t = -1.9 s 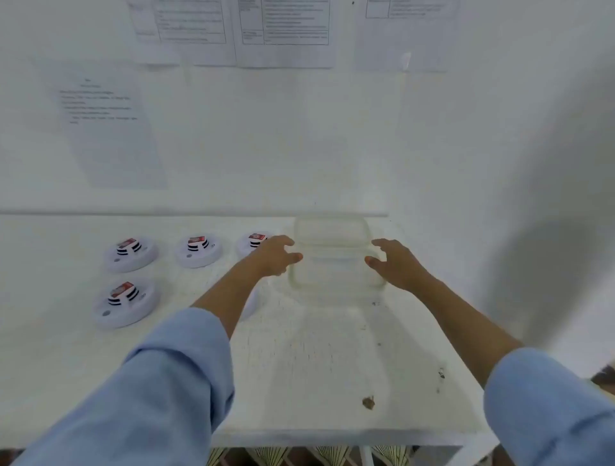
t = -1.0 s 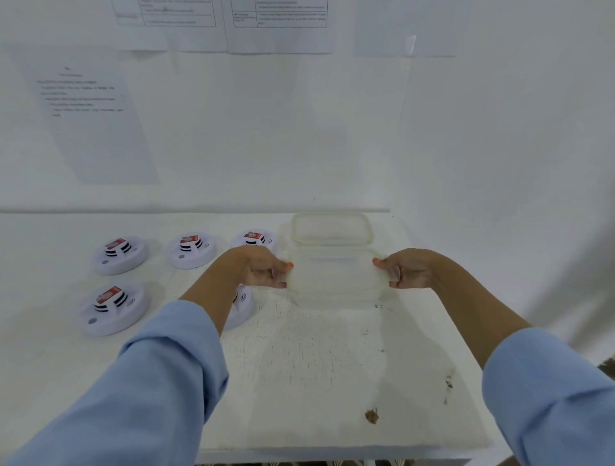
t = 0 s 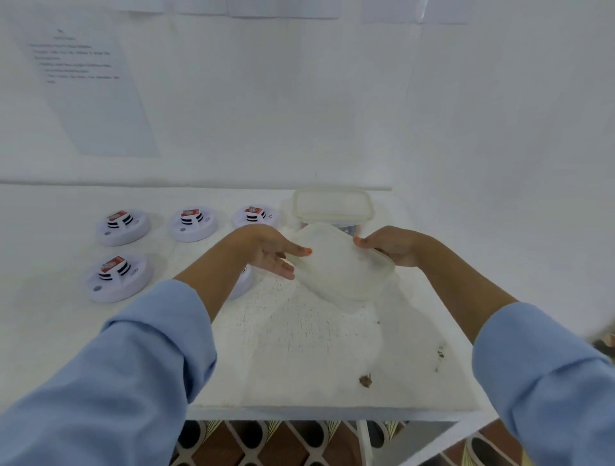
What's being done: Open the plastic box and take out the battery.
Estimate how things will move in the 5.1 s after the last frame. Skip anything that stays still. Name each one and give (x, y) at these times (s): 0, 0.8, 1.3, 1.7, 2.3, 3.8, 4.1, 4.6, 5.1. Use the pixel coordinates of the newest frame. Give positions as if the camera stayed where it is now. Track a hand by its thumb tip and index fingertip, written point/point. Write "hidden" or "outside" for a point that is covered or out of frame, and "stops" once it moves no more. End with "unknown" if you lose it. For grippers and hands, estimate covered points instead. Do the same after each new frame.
clear lid with green rim: (338, 261) (339, 267) (341, 261) (340, 261) (340, 263) (349, 313) (339, 338) (338, 332) (341, 322)
clear plastic box: (338, 277) (339, 281) (340, 277) (339, 275) (338, 277) (334, 256) stops
left hand: (308, 256)/(302, 260) (306, 262)/(301, 267) (317, 272)/(315, 274) (318, 269)/(319, 274) (301, 251)/(300, 251) (276, 318)/(279, 306) (278, 334)/(284, 318) (279, 335)/(282, 307) (282, 321)/(286, 296)
right hand: (353, 241)/(353, 254) (354, 250)/(350, 258) (355, 245)/(358, 247) (351, 243)/(360, 240) (381, 260)/(390, 266) (425, 334)/(421, 325) (409, 335)/(400, 330) (406, 342)/(403, 321) (405, 329)/(401, 311)

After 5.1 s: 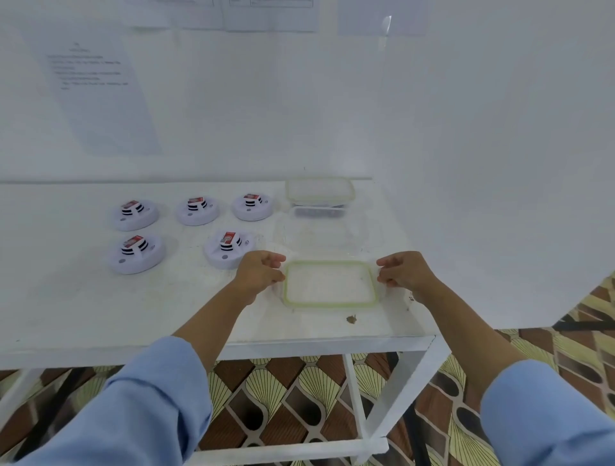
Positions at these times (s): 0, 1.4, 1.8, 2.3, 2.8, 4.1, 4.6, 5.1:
left hand: (282, 280)/(284, 261) (289, 190)/(289, 192) (293, 186)/(295, 192) (293, 183)/(289, 189) (299, 177)/(293, 187) (301, 183)/(302, 186) stops
right hand: (382, 281)/(379, 268) (348, 187)/(351, 193) (344, 187)/(343, 192) (344, 185)/(352, 184) (342, 175)/(345, 180) (336, 176)/(336, 189) (334, 178)/(334, 184) (333, 176)/(339, 175)

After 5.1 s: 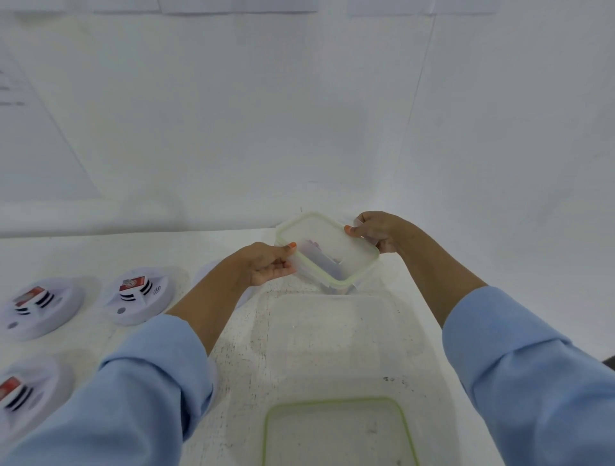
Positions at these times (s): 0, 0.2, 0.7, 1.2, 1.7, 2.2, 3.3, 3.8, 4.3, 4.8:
clear lid with green rim: (328, 249) (327, 249) (327, 250) (323, 249) (319, 247) (319, 239) (358, 421) outside outside (343, 443)
clear plastic box of batteries: (329, 266) (329, 266) (328, 267) (322, 269) (319, 269) stops
left hand: (296, 249)/(296, 254) (295, 249)/(296, 254) (296, 249)/(293, 254) (293, 257)/(272, 240) (283, 259)/(271, 257) (269, 243)/(262, 243) (259, 415)/(256, 419) (264, 465)/outside outside (257, 437)/(255, 433)
right hand: (342, 231)/(352, 231) (342, 230)/(354, 228) (342, 229)/(356, 228) (338, 218)/(351, 227) (354, 249)/(358, 243) (362, 239)/(366, 234) (468, 434)/(454, 365) (434, 464)/(434, 429) (427, 462)/(418, 421) (424, 438)/(415, 401)

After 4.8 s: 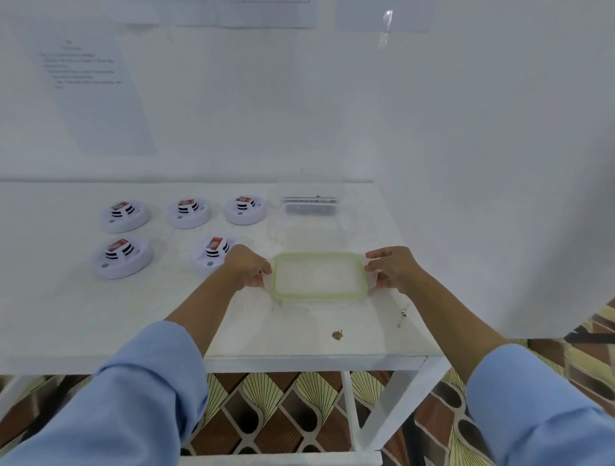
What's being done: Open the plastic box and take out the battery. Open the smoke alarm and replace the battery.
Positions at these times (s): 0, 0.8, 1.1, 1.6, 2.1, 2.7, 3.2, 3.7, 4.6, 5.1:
round white smoke alarm: (216, 254) (216, 254) (216, 254) (219, 251) (219, 252) (263, 194) (308, 179) (314, 190) (311, 189) (308, 188)
left hand: (268, 273)/(268, 268) (245, 236)/(240, 221) (215, 246)/(209, 219) (205, 269)/(217, 232) (204, 270)/(222, 237) (253, 216)/(265, 172) (314, 205)/(310, 161) (313, 213)/(311, 165) (306, 215)/(313, 173) (305, 215)/(310, 169)
right hand: (366, 274)/(365, 261) (338, 221)/(343, 207) (245, 239)/(251, 214) (216, 271)/(226, 232) (220, 271)/(224, 236) (257, 209)/(264, 164) (323, 165)/(323, 157) (319, 192)/(320, 179) (312, 202)/(310, 171) (311, 199)/(308, 177)

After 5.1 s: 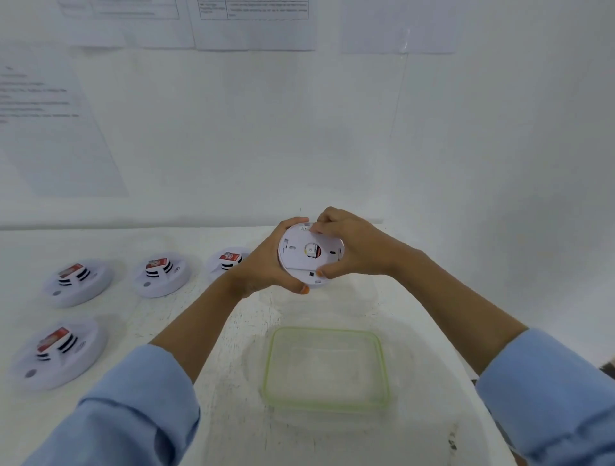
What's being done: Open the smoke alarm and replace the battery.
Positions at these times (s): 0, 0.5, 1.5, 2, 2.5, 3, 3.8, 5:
round white smoke alarm: (311, 254) (310, 252) (303, 253) (287, 274) (258, 335) (235, 350) (290, 274) (288, 248)
white mounting plate: (312, 251) (312, 249) (313, 251) (316, 276) (327, 346) (328, 365) (333, 367) (333, 367)
dark blue and red battery: hidden hidden hidden hidden (273, 331) (250, 345) (303, 273) (299, 248)
black battery: hidden hidden hidden hidden (288, 320) (267, 332) (317, 268) (311, 248)
left hand: (309, 297)/(313, 227) (308, 291)/(312, 226) (302, 294)/(304, 229) (285, 320)/(288, 246) (264, 398)/(260, 292) (237, 414)/(236, 306) (291, 323)/(289, 242) (287, 286)/(289, 227)
right hand: (315, 272)/(311, 238) (313, 271)/(305, 235) (315, 275)/(307, 236) (320, 303)/(311, 260) (335, 381)/(322, 321) (334, 388)/(323, 342) (298, 290)/(295, 251) (294, 259)/(294, 235)

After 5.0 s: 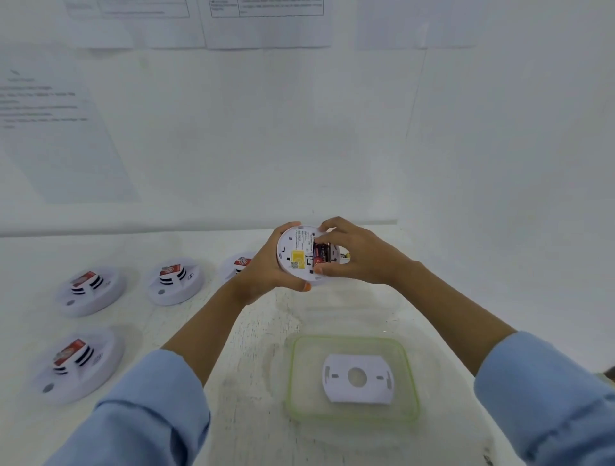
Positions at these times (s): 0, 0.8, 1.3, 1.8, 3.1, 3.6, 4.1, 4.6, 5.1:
round white smoke alarm: (307, 254) (289, 242) (288, 243) (298, 245) (271, 243) (268, 232) (273, 230) (272, 236) (278, 242)
dark blue and red battery: (319, 254) (335, 271) (305, 301) stops
black battery: (329, 253) (308, 242) (307, 243) (317, 245) (315, 301) stops
red battery: hidden hidden hidden hidden hidden (302, 256) (303, 256) (307, 205) (290, 243)
left hand: (307, 294)/(307, 232) (291, 283)/(286, 220) (291, 287)/(284, 220) (295, 287)/(294, 222) (278, 282)/(267, 220) (272, 267)/(264, 210) (275, 263)/(269, 210) (274, 270)/(269, 215) (280, 280)/(277, 220)
right hand: (314, 266)/(312, 240) (328, 294)/(335, 270) (327, 252)/(325, 249) (304, 245)/(316, 234) (314, 302)/(319, 295) (307, 255)/(305, 239) (297, 265)/(295, 257) (306, 218)/(307, 204) (289, 254)/(283, 232)

